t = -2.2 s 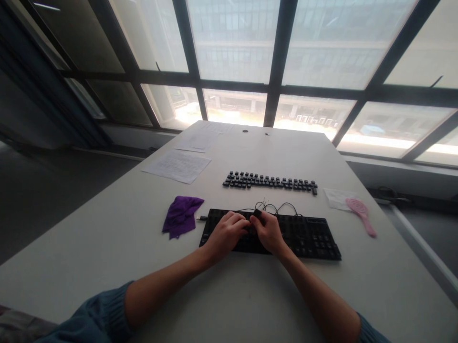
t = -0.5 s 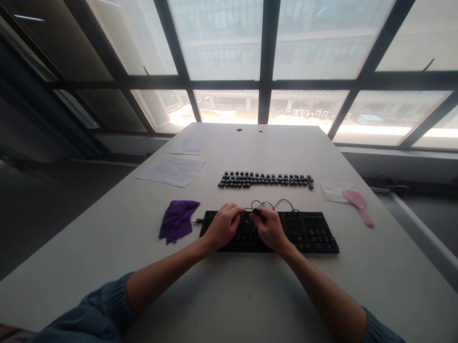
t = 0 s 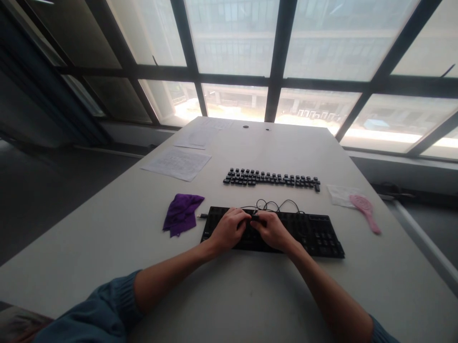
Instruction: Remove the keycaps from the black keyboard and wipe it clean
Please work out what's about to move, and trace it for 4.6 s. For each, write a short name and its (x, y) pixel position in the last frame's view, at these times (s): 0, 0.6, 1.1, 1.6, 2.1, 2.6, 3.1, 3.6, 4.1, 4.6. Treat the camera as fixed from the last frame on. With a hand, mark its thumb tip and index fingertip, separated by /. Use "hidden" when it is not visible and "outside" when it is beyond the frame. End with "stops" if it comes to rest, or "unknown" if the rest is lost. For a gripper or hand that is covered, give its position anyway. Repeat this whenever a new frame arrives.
black wire keycap puller: (255, 217) (256, 221) (256, 221) (261, 217) (259, 217) (261, 214) (262, 211) (263, 212) (263, 211) (267, 209)
small black keycap: hidden hidden hidden hidden (253, 224) (254, 223) (255, 224) (257, 190) (258, 182) (259, 181)
left hand: (246, 221)/(253, 222) (253, 231)/(254, 230) (252, 230)/(254, 233) (252, 229)/(254, 228) (253, 227)/(256, 222) (253, 228)/(256, 220) (254, 228)/(258, 225) (256, 193)/(257, 190) (258, 184)/(258, 182) (258, 183)/(258, 179)
right hand: (253, 222)/(256, 230) (255, 224)/(253, 232) (255, 224)/(256, 233) (257, 221)/(260, 230) (256, 221)/(257, 227) (258, 218)/(258, 225) (258, 216)/(261, 223) (259, 216)/(261, 223) stops

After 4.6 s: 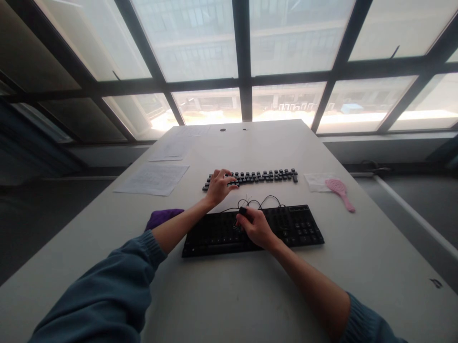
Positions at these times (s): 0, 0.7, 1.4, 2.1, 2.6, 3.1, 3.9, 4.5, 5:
black wire keycap puller: (243, 212) (240, 217) (240, 223) (240, 222) (240, 224) (246, 216) (248, 209) (250, 207) (251, 206)
small black keycap: hidden hidden hidden hidden hidden (242, 227) (242, 226) (240, 184) (242, 185)
left hand: (237, 186)/(236, 181) (233, 227)/(242, 226) (239, 236)/(239, 235) (239, 232)/(239, 235) (237, 231)/(240, 235) (240, 231)/(242, 228) (240, 232)/(242, 228) (241, 185)/(240, 186) (243, 185)/(241, 187)
right hand: (238, 216)/(239, 223) (240, 221)/(243, 228) (240, 227)/(242, 234) (239, 227)/(244, 235) (239, 227)/(241, 235) (243, 220)/(245, 227) (243, 214)/(244, 222) (244, 211)/(246, 219) (245, 210)/(246, 219)

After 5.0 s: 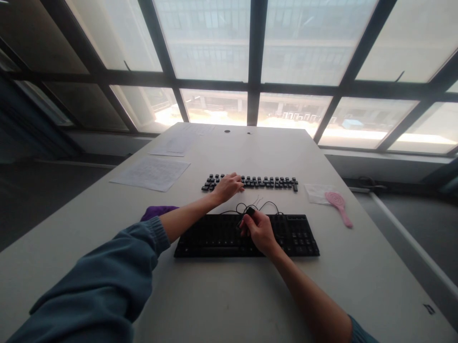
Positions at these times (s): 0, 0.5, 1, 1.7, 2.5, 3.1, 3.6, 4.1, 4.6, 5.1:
black wire keycap puller: (250, 212) (257, 210) (244, 222) (242, 226) (248, 224) (250, 218) (252, 215) stops
small black keycap: hidden hidden hidden hidden hidden (243, 226) (244, 229) (242, 230) (241, 190) (247, 186)
left hand: (243, 189)/(240, 191) (235, 214)/(240, 211) (233, 228)/(243, 227) (237, 234)/(242, 235) (243, 236)/(244, 233) (238, 235)/(244, 221) (243, 235)/(247, 231) (241, 232)/(244, 231) (241, 193)/(241, 191) (248, 189)/(248, 188)
right hand: (243, 215)/(244, 224) (251, 212)/(250, 218) (243, 227)/(242, 232) (242, 231)/(240, 236) (246, 227)/(249, 236) (246, 223)/(244, 228) (247, 220)/(249, 228) stops

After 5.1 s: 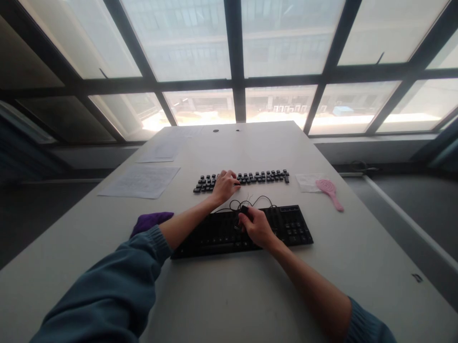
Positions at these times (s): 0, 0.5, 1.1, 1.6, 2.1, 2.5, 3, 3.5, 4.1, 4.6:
black wire keycap puller: (244, 211) (254, 204) (243, 217) (240, 224) (245, 222) (245, 218) (250, 212) (253, 208) stops
small black keycap: hidden hidden hidden hidden hidden (241, 226) (243, 225) (239, 220) (243, 184) (240, 185)
left hand: (240, 186)/(240, 185) (235, 186)/(237, 187) (236, 228)/(243, 227) (242, 235)/(243, 233) (243, 234)/(244, 232) (241, 231)/(245, 224) (243, 231)/(245, 227) (239, 220)/(238, 217) (244, 185)/(244, 186) (241, 181)/(240, 183)
right hand: (240, 215)/(242, 221) (247, 206)/(248, 213) (242, 221)/(243, 226) (241, 228)/(242, 235) (244, 225)/(246, 233) (243, 223)/(243, 230) (245, 218)/(247, 224) (247, 213)/(248, 220) stops

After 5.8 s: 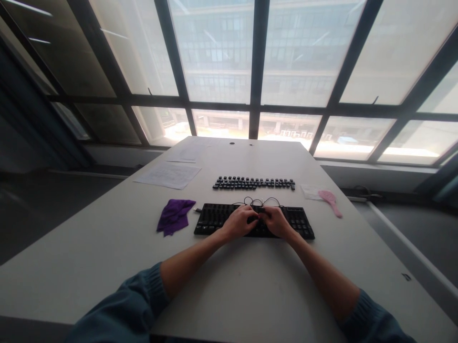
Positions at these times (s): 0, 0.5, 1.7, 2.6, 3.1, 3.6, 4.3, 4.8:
black wire keycap puller: (260, 212) (264, 210) (268, 202) (270, 202) (271, 201) (272, 201) (279, 199) (282, 197)
small black keycap: hidden hidden (260, 210) (259, 186) stops
left hand: (257, 221)/(260, 219) (258, 219)/(261, 219) (260, 217)/(263, 215) (260, 187)/(261, 186) (262, 175)/(262, 175) (259, 194)/(261, 195) (260, 257)/(269, 254) (266, 226)/(267, 222)
right hand: (261, 215)/(261, 220) (262, 212)/(263, 219) (264, 204)/(266, 210) (265, 203)/(265, 210) (266, 202)/(266, 209) (266, 203)/(267, 210) (275, 200)/(272, 206) (276, 198)/(275, 204)

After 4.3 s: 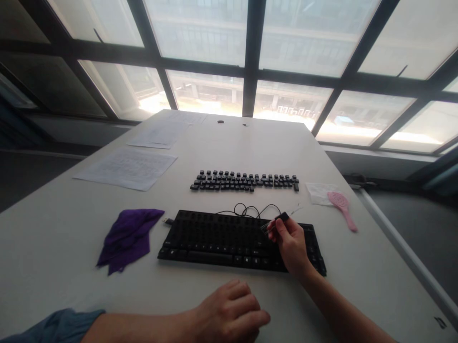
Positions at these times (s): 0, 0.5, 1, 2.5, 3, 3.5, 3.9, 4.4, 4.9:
black wire keycap puller: (283, 217) (287, 215) (286, 216) (288, 217) (291, 217) (290, 216) (290, 215) (290, 216) (296, 217)
wide black keycap: hidden hidden (265, 242) (264, 234) (255, 185) (263, 188) (261, 189) (261, 190) (265, 195)
left hand: (254, 320)/(269, 321) (264, 262)/(265, 253) (265, 253)/(267, 241) (267, 241)/(268, 238) (258, 187)/(257, 184) (267, 186)/(265, 186) (263, 189)/(263, 187) (263, 191)/(263, 188) (272, 184)/(266, 189)
right hand: (277, 219)/(272, 225) (280, 217)/(277, 223) (280, 218)/(276, 224) (281, 218)/(278, 223) (285, 218)/(281, 222) (284, 215)/(281, 222) (284, 215)/(280, 221) (283, 215)/(279, 221) (290, 214)/(288, 220)

